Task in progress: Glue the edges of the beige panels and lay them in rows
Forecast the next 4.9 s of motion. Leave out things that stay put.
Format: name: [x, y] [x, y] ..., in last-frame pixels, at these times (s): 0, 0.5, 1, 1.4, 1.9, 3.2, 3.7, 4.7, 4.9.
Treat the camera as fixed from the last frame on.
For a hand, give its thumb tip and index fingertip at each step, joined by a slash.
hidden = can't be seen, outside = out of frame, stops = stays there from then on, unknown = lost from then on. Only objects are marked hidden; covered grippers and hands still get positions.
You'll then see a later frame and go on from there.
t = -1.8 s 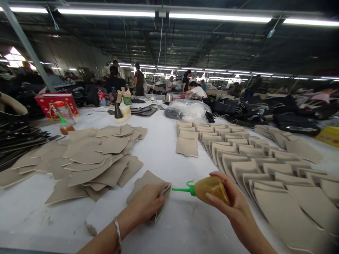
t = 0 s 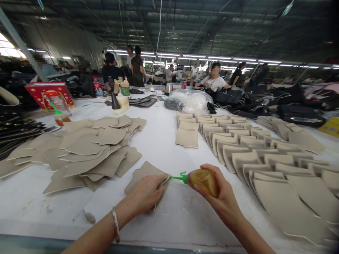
glue bottle with green nozzle: [202, 182] [200, 189] [200, 194] [200, 199] [199, 208] [201, 196] [202, 198] [201, 194] [211, 186]
right hand: [196, 184]/[202, 170] [196, 191]/[200, 174] [196, 200]/[199, 181] [196, 207]/[199, 186] [197, 214]/[199, 190] [198, 203]/[201, 184] [198, 205]/[201, 185] [199, 198]/[202, 178] [212, 187]/[209, 173]

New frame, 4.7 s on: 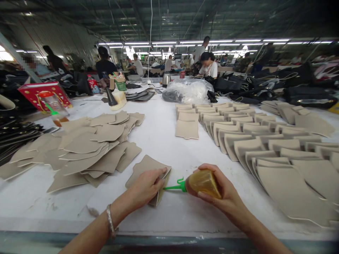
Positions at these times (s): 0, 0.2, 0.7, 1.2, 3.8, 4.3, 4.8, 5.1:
glue bottle with green nozzle: [201, 184] [211, 176] [234, 165] [241, 167] hidden hidden hidden outside
small bunch of beige panels: [149, 178] [149, 177] [147, 180] hidden [199, 129] [194, 131] stops
overlapping stack of beige panels: [287, 193] [287, 193] [287, 193] [287, 193] [287, 193] [287, 193] [296, 191] [292, 188]
left hand: [163, 179]/[168, 171] [163, 179]/[168, 171] [144, 166]/[141, 163] unknown
right hand: [199, 189]/[202, 168] [212, 177]/[209, 162] [248, 160]/[233, 154] [252, 163]/[240, 155] unknown

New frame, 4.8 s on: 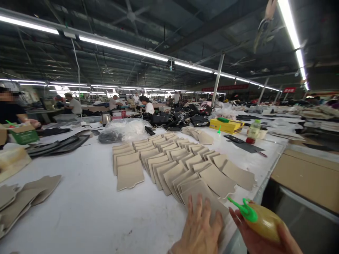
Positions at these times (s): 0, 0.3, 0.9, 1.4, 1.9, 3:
glue bottle with green nozzle: hidden [242, 199] [215, 186] [192, 172] [180, 166] [212, 185]
overlapping stack of beige panels: [204, 202] [204, 201] [186, 191] [173, 181] [167, 175] [178, 186]
left hand: [222, 239]/[221, 214] [221, 239]/[215, 208] [194, 213]/[196, 194] [181, 199]/[182, 184] [173, 190]/[174, 178] [156, 190]/[154, 176]

